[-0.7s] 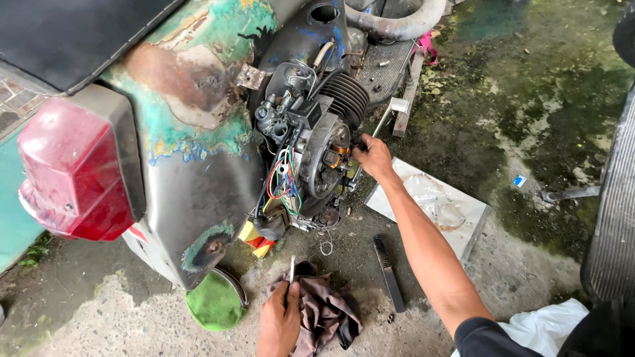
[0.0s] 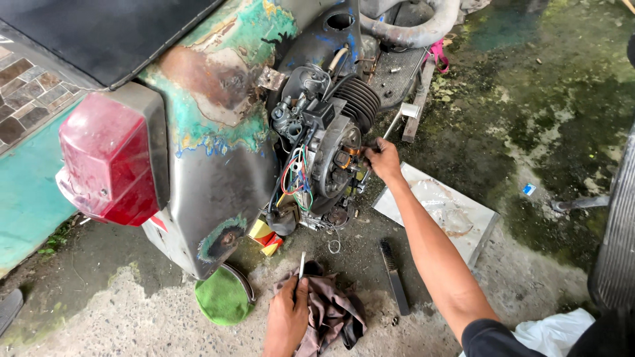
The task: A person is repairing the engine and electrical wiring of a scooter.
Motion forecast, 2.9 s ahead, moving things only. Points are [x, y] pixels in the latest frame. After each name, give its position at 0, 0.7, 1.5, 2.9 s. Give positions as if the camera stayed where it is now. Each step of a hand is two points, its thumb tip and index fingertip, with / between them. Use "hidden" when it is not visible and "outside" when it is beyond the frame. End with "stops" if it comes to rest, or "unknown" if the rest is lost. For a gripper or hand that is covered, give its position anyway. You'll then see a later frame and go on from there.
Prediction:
blue-handled screwdriver: [301, 274] [326, 288] [348, 303] [346, 307]
left hand: [306, 282]/[308, 288] [337, 276]/[336, 279] [327, 260]/[340, 268] [327, 262]/[317, 277]
right hand: [366, 151]/[364, 150] [381, 248]/[382, 248] [354, 299]/[347, 300] [347, 315]/[342, 314]

